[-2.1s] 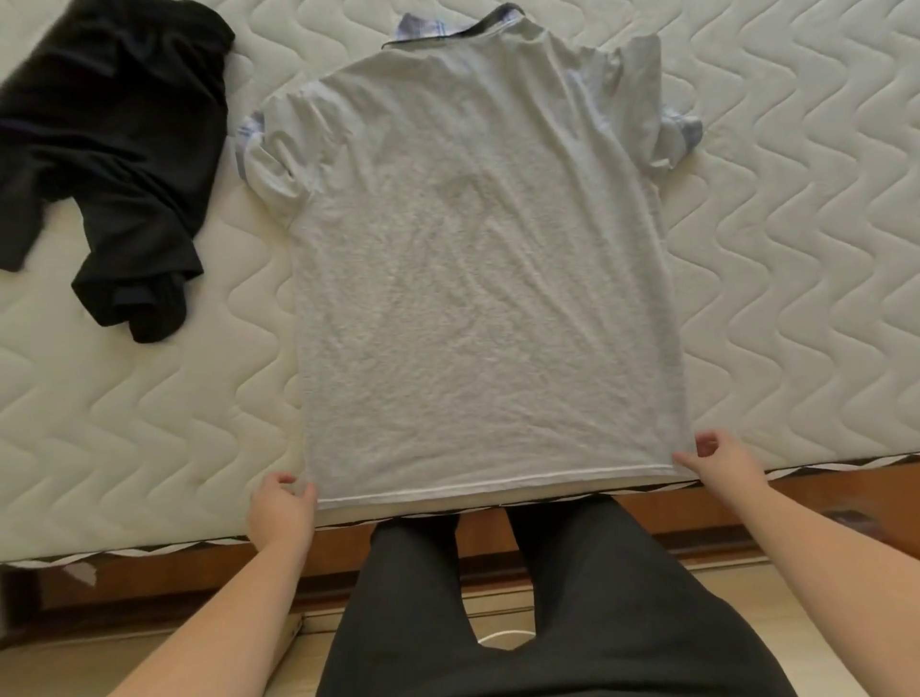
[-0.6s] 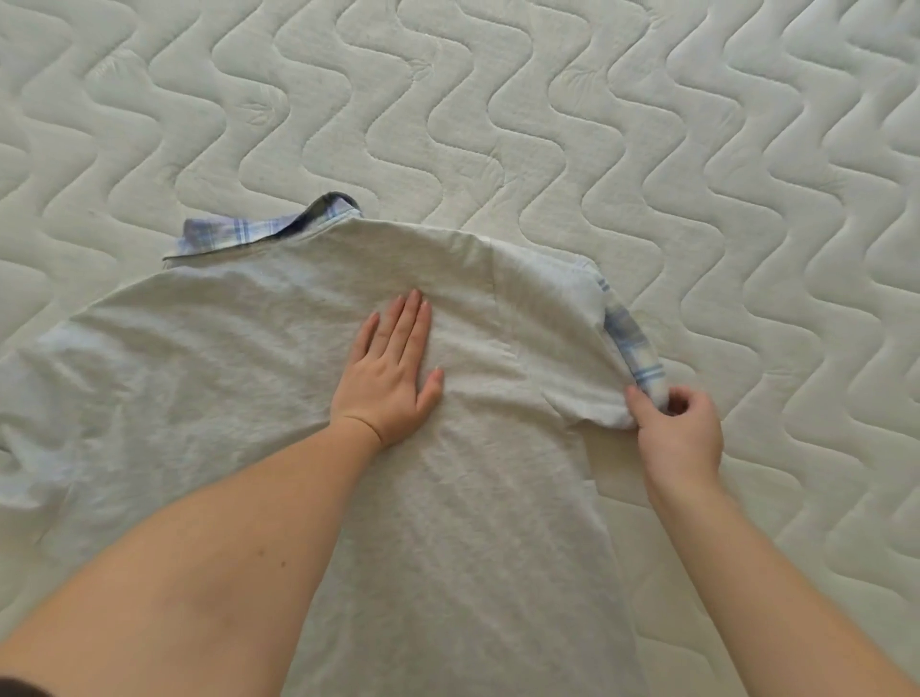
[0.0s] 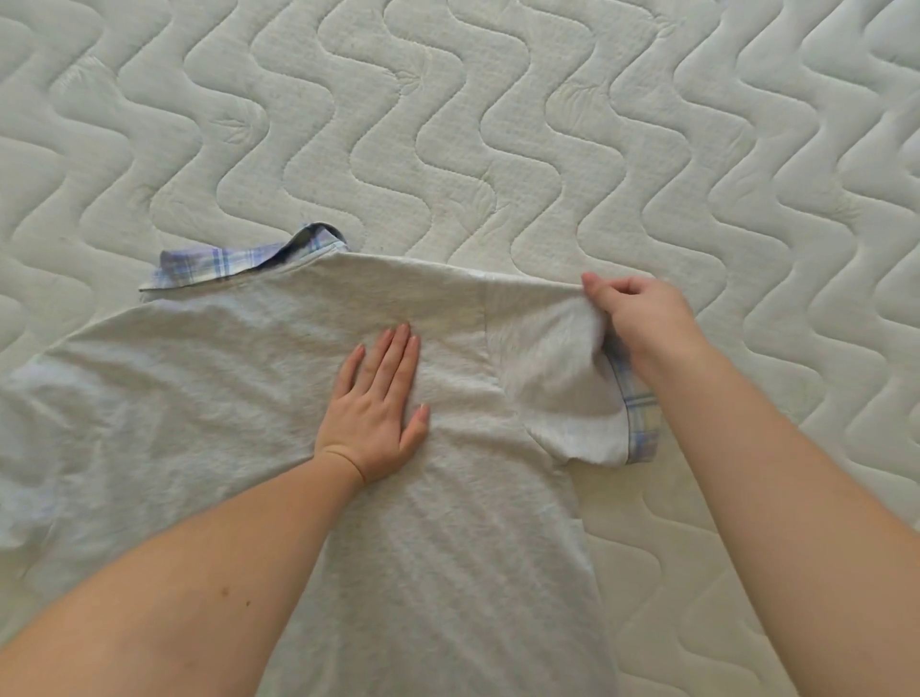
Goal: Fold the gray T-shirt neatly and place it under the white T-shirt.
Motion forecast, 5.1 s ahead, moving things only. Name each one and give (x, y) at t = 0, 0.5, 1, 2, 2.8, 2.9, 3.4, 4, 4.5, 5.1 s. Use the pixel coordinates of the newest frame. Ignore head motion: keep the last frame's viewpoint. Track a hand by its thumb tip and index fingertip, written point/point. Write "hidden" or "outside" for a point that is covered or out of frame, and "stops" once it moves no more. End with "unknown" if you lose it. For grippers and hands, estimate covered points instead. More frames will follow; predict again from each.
gray T-shirt with plaid collar and cuffs: (323, 553) (319, 556) (322, 555) (321, 550) (324, 553) (330, 552) (331, 563) (312, 555) (288, 590) (259, 559)
left hand: (422, 400)/(408, 336) (422, 401)/(409, 336) (420, 399)/(408, 335) (419, 399)/(409, 336) (420, 399)/(409, 334) (421, 400)/(410, 334) (418, 398)/(411, 337) (400, 388)/(397, 330) (100, 408)/(51, 357) (61, 436)/(13, 390)
right hand: (583, 268)/(588, 292) (624, 347)/(633, 353) (683, 354)/(685, 370) (673, 328)/(669, 373) (611, 414)/(644, 399) (554, 400)/(583, 366) (501, 423)/(526, 368) (443, 306)/(438, 256) (199, 399)/(187, 335) (127, 386)/(121, 328)

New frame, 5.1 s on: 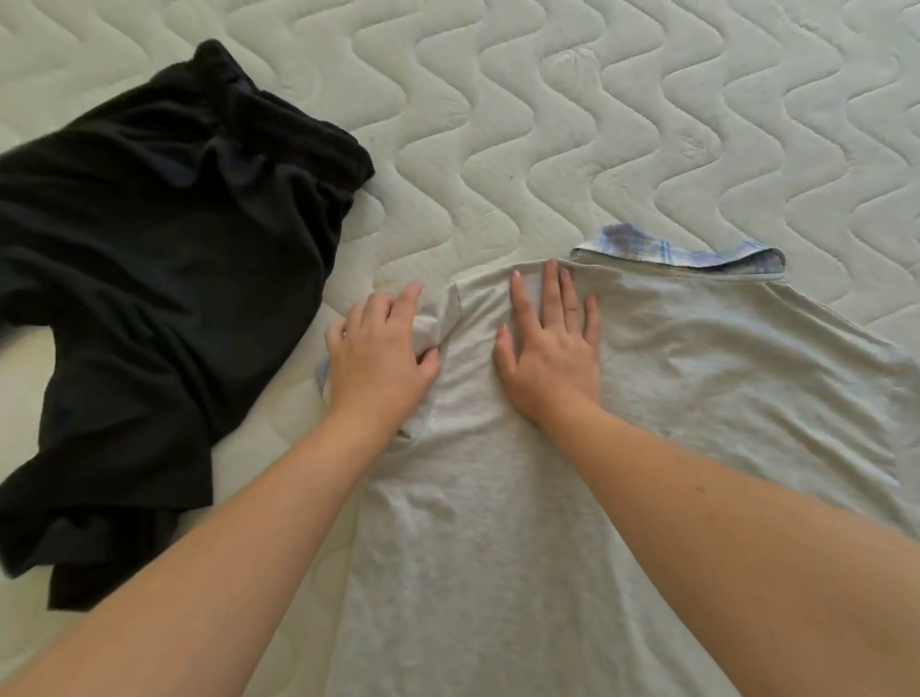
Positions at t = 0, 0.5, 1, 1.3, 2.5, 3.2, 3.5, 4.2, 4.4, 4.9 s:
gray T-shirt with plaid collar and cuffs: (618, 553) (629, 561) (630, 566) (632, 569) (624, 548) (631, 546) (628, 545) (627, 547) (627, 553) (629, 562)
left hand: (436, 348)/(415, 289) (376, 363)/(367, 346) (313, 441)/(311, 371) (325, 411)/(321, 395) (396, 298)/(386, 267) (454, 292)/(433, 302) (419, 292)/(415, 302) (470, 271)/(458, 269) (443, 317)/(402, 311) (278, 366)/(245, 358)

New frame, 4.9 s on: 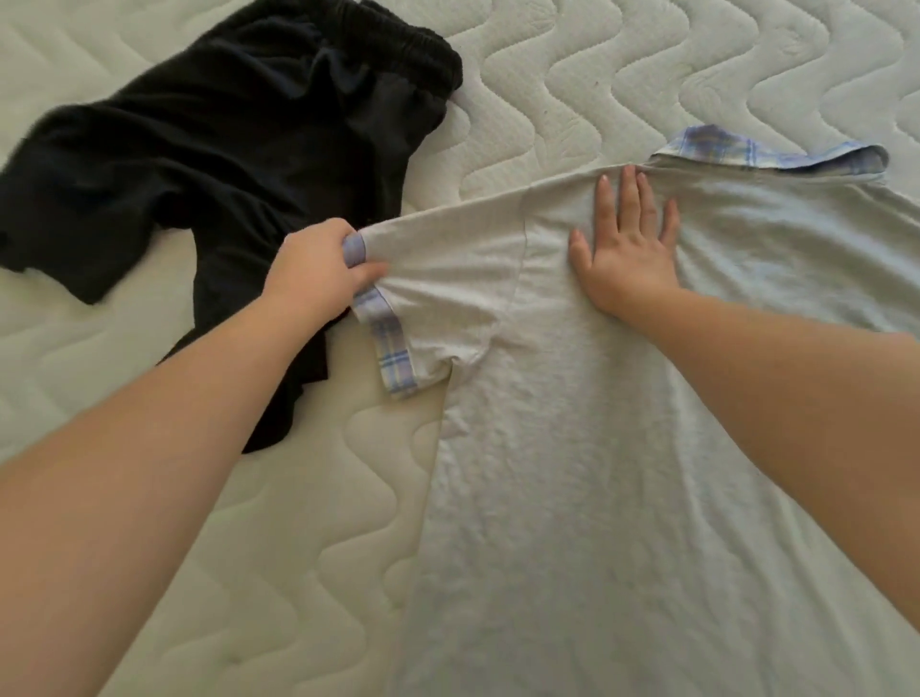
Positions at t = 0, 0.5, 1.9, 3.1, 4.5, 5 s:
gray T-shirt with plaid collar and cuffs: (697, 438) (708, 470) (780, 448) (799, 447) (836, 550) (822, 529)
left hand: (384, 259)/(356, 251) (423, 269)/(417, 264) (586, 186)/(589, 178) (598, 260)/(590, 259) outside (568, 664)/(540, 668)
right hand: (575, 230)/(606, 179) (435, 379)/(480, 289) (710, 341)/(693, 301) (578, 443)/(568, 413) (604, 547)/(631, 559) (607, 633)/(614, 609)

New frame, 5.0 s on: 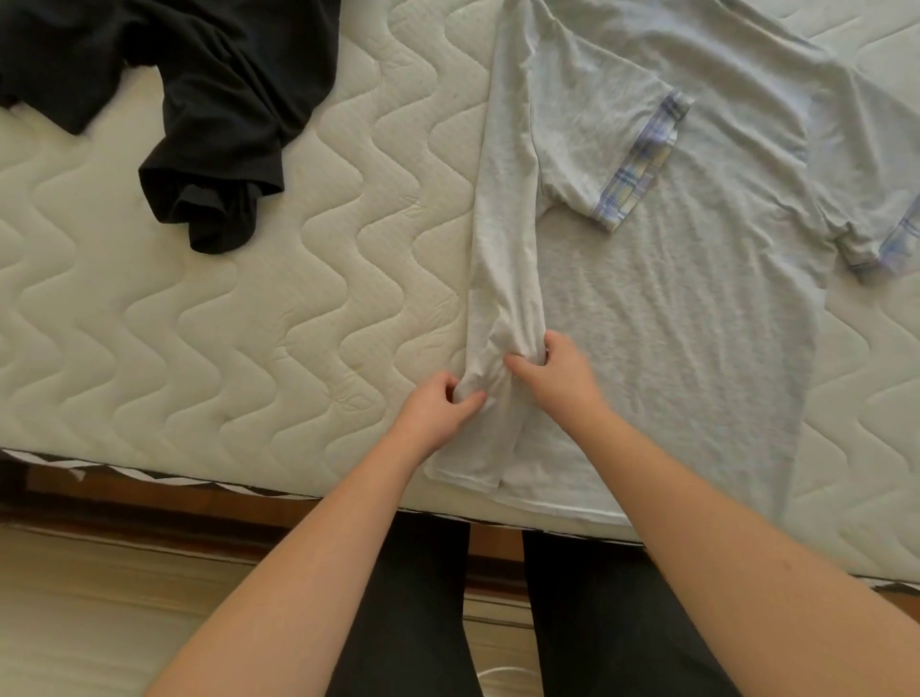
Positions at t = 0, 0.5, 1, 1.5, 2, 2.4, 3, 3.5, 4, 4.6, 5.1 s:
gray T-shirt with plaid collar and cuffs: (654, 251) (652, 256) (649, 257) (649, 253) (652, 245) (651, 216) (641, 229) (651, 199) (651, 227) stops
left hand: (482, 393)/(461, 398) (473, 411)/(472, 432) (458, 464)/(444, 458) (479, 269)/(458, 256) (484, 180)/(477, 175) (501, 38)/(507, 0) (525, 13)/outside (532, 40)/(537, 79) (540, 92)/(532, 106) (559, 71)/(550, 78) (548, 52)/(546, 72)
right hand: (505, 353)/(515, 346) (508, 419)/(522, 407) (513, 465)/(525, 474) (551, 257)/(568, 248) (573, 193)/(577, 200) (605, 86)/(598, 101) (646, 85)/(665, 80) (591, 127)/(587, 109) (585, 185)/(616, 154) (617, 192)/(609, 160) (597, 197)/(587, 153)

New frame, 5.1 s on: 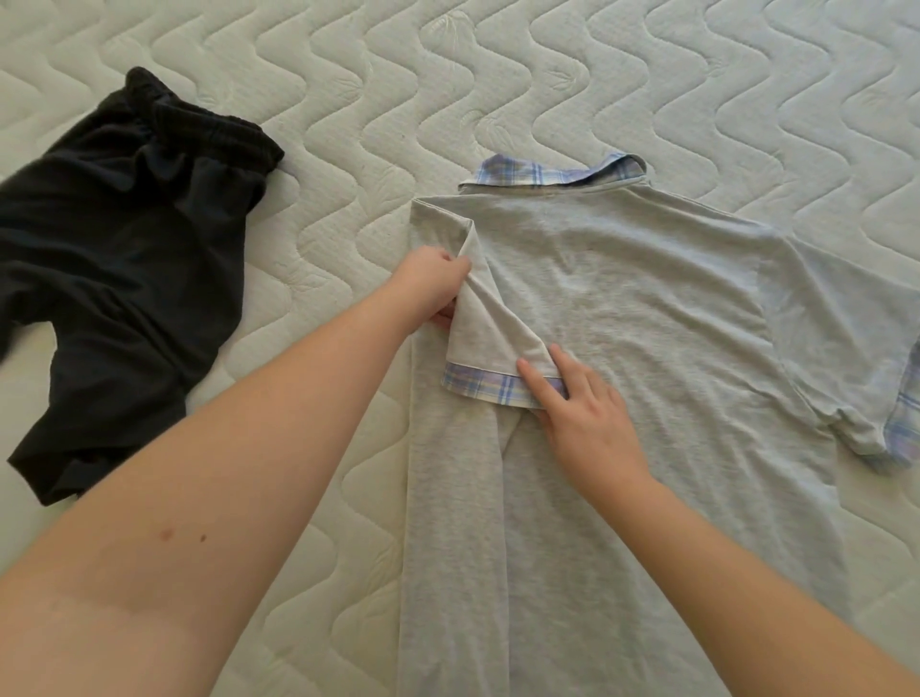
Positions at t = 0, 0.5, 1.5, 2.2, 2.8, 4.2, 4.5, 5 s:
gray T-shirt with plaid collar and cuffs: (611, 446) (610, 436) (608, 433) (613, 468) (603, 453) (572, 451) (573, 448) (570, 437)
left hand: (465, 263)/(466, 281) (460, 332)/(447, 323) (483, 367)/(469, 315) (585, 417)/(591, 363) (753, 434)/(736, 333) (599, 278)/(600, 320) (635, 254)/(607, 242) (660, 246)/(630, 242)
right hand: (546, 406)/(526, 360) (531, 391)/(537, 365) (505, 395)/(516, 350) (674, 476)/(699, 421) (890, 397)/outside (612, 408)/(599, 351) (597, 436)/(600, 383) (632, 470)/(619, 409)

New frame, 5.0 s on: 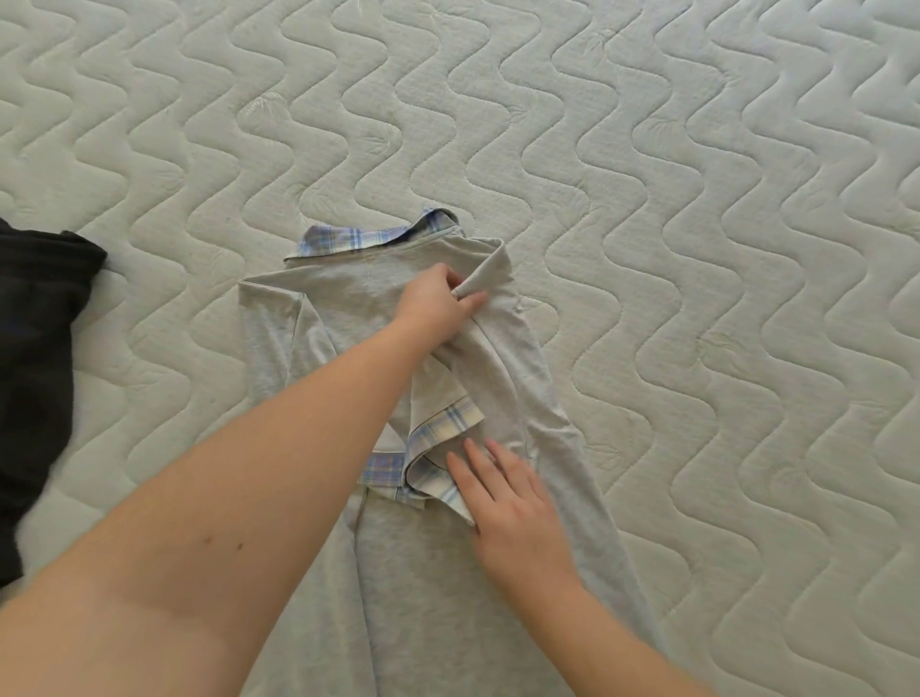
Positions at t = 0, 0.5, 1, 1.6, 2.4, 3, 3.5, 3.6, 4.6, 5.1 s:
gray T-shirt with plaid collar and cuffs: (417, 496) (414, 486) (416, 487) (415, 488) (427, 508) (426, 515) (425, 530) (422, 539) (415, 515) (413, 517)
left hand: (483, 288)/(461, 287) (511, 266)/(516, 253) (510, 275)/(521, 257) (478, 287)/(467, 300) (502, 354)/(495, 325) (562, 530)/(549, 539) (589, 609)/(575, 603) (575, 609)/(567, 607) outside/(534, 690) outside
right hand: (483, 518)/(458, 460) (451, 497)/(434, 448) (429, 483)/(422, 440) (485, 499)/(454, 446) (531, 569)/(523, 501) outside/(676, 645) outside outside outside outside

